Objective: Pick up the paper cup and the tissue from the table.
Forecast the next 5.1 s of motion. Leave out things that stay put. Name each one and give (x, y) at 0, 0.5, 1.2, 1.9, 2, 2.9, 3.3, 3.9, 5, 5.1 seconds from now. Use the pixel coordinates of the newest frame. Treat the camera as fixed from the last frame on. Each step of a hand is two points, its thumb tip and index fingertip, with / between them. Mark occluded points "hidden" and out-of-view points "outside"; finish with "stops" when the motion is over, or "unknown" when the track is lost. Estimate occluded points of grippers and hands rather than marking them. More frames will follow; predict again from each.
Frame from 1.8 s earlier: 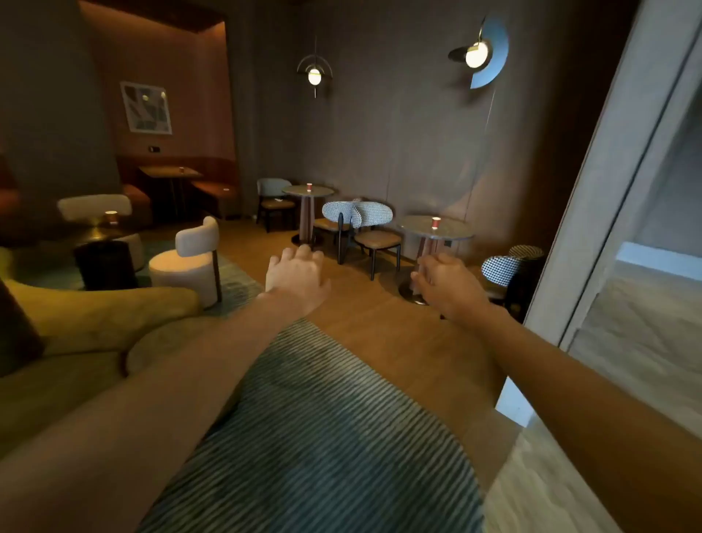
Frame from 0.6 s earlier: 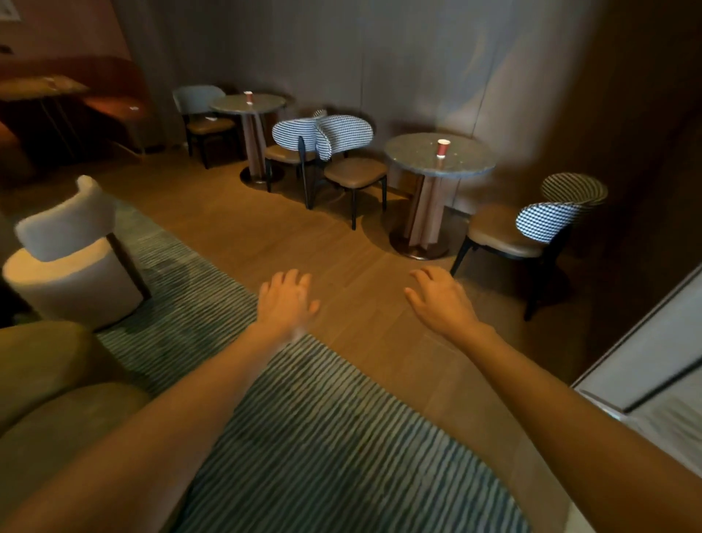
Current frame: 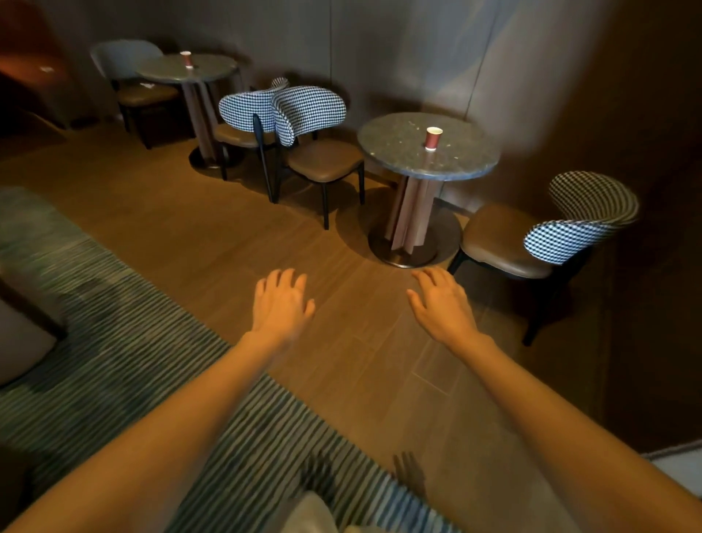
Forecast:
red paper cup: (433, 138) (433, 138) (433, 138) (433, 138) (433, 138) (418, 121) (370, 116) (292, 110) (211, 75) (210, 76)
left hand: (313, 298)/(303, 275) (335, 183)/(329, 171) (389, 145)/(385, 139) (408, 132)/(403, 132) (409, 135)/(403, 135) (407, 124)/(412, 129) (361, 126)/(369, 125) (285, 130)/(290, 124) (198, 78)/(205, 84) (197, 78)/(203, 82)
right hand: (410, 288)/(415, 270) (397, 181)/(403, 174) (433, 150)/(437, 146) (434, 135)/(450, 128) (431, 136)/(447, 133) (415, 126)/(420, 116) (371, 122)/(372, 117) (292, 115)/(293, 105) (206, 78)/(216, 73) (204, 78)/(214, 73)

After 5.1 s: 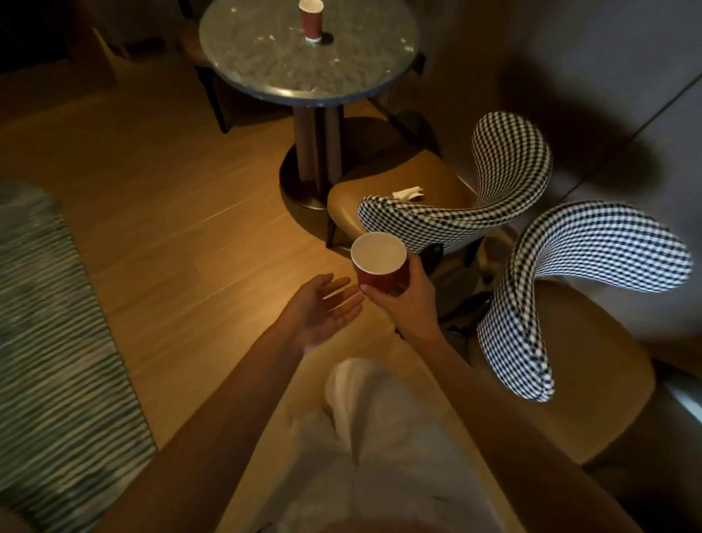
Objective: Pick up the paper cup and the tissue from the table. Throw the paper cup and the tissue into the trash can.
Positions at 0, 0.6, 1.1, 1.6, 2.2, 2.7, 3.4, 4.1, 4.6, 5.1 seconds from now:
red paper cup: (380, 260) (402, 124) (439, 129) (439, 187) (439, 199) (447, 153) (384, 195) (189, 503) outside outside
crumpled white tissue: (408, 193) (408, 193) (408, 193) (408, 193) (417, 189) (421, 134) (390, 132) (335, 431) outside outside
left hand: (338, 279)/(354, 282) (367, 131)/(378, 139) (411, 112)/(417, 121) (414, 193)/(413, 184) (414, 185)/(417, 185) (421, 137)/(425, 136) (383, 137)/(394, 133) (318, 425)/(336, 444) outside outside
right hand: (363, 286)/(396, 246) (384, 135)/(418, 126) (417, 128)/(453, 135) (427, 181)/(447, 192) (424, 193)/(445, 203) (428, 151)/(459, 157) (364, 183)/(390, 199) (216, 451)/outside outside outside

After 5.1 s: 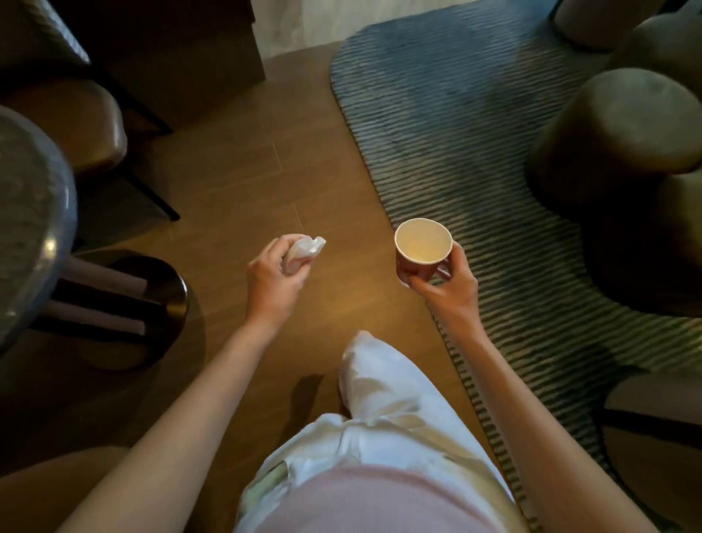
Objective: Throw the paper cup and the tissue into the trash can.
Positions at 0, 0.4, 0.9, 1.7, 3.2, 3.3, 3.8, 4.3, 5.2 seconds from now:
red paper cup: (422, 248) (411, 117) (437, 23) outside outside outside outside outside outside
crumpled white tissue: (304, 251) (316, 97) outside outside outside outside outside outside outside
left hand: (312, 264)/(310, 244) (326, 76)/(322, 59) outside outside outside outside outside outside outside
right hand: (401, 276)/(432, 237) (390, 84)/(415, 53) outside outside outside outside outside outside outside

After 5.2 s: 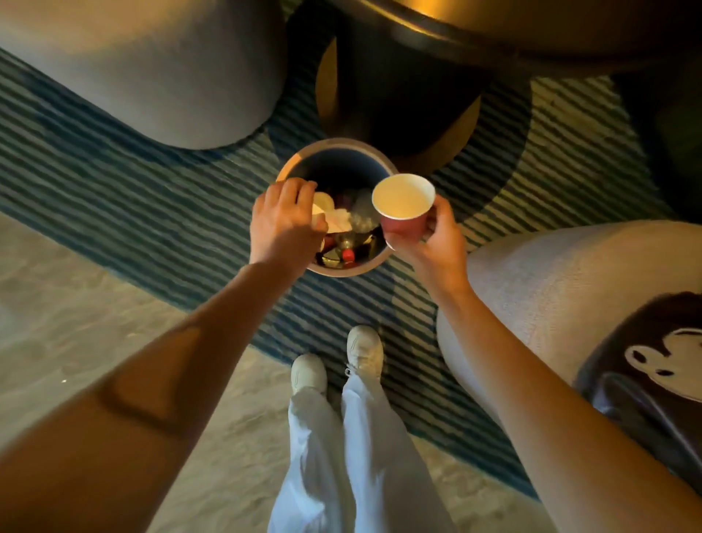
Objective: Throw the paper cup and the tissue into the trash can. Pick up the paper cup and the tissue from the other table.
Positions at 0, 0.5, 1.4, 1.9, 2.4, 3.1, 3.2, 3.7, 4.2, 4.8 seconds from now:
red paper cup: (403, 206) (363, 220) (363, 220) hidden hidden hidden hidden hidden hidden hidden
left hand: (320, 215)/(308, 182) (305, 201)/(283, 155) unknown
right hand: (384, 236)/(416, 195) (421, 207)/(442, 174) unknown

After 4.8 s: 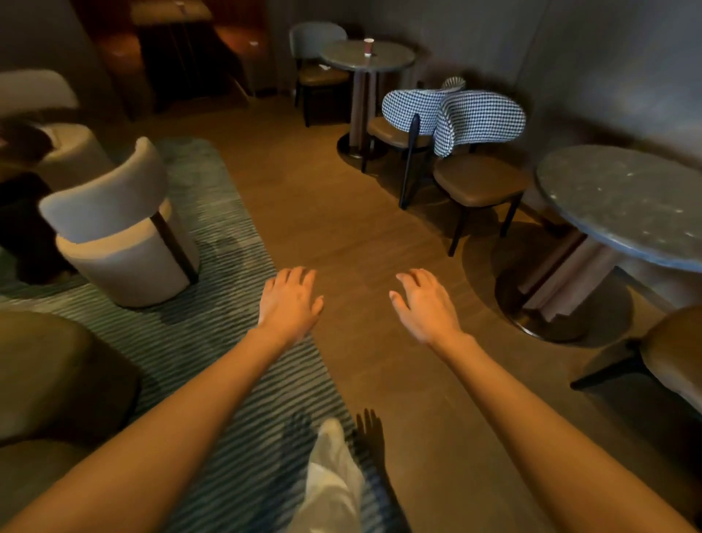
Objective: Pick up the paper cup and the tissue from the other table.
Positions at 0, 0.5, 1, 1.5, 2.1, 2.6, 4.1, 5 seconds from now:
red paper cup: (369, 47) (369, 47) (369, 47) (369, 47) (369, 47) (369, 47) (365, 43) (311, 19)
left hand: (322, 294)/(312, 269) (320, 172)/(312, 162) (324, 108)/(317, 102) (314, 79)/(309, 75) (328, 57)/(325, 55) (326, 49)/(324, 48) (354, 45)/(354, 48) (303, 27)/(307, 30)
right hand: (393, 291)/(400, 274) (362, 171)/(365, 166) (357, 105)/(359, 102) (341, 77)/(344, 75) (347, 56)/(349, 56) (343, 50)/(345, 50) (359, 48)/(368, 47) (307, 23)/(314, 22)

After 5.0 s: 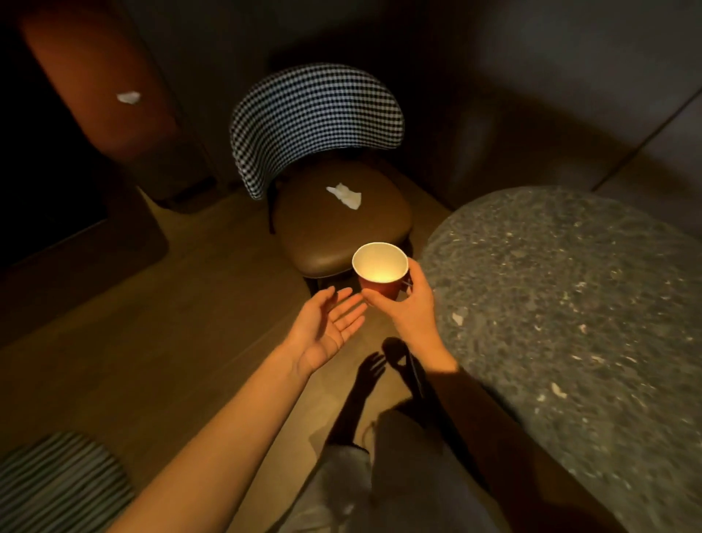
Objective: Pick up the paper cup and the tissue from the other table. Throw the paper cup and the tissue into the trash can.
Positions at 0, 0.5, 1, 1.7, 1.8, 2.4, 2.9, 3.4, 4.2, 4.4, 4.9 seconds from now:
red paper cup: (381, 270) (336, 182) (369, 130) (384, 203) (382, 207) (373, 200) (363, 158) (241, 354) outside hidden hidden
crumpled white tissue: (346, 196) (346, 196) (346, 196) (351, 196) (352, 202) (352, 197) (349, 142) (271, 275) outside outside hidden
left hand: (338, 290)/(355, 291) (303, 196)/(316, 202) (348, 136)/(355, 143) (354, 202)/(366, 187) (353, 204)/(364, 192) (351, 191)/(355, 191) (347, 142)/(354, 135) (267, 275)/(279, 273) outside outside unknown
right hand: (363, 292)/(390, 258) (322, 199)/(346, 179) (356, 141)/(382, 124) (371, 204)/(394, 210) (370, 208)/(393, 213) (361, 203)/(382, 205) (348, 163)/(374, 161) (235, 335)/(262, 370) outside unknown

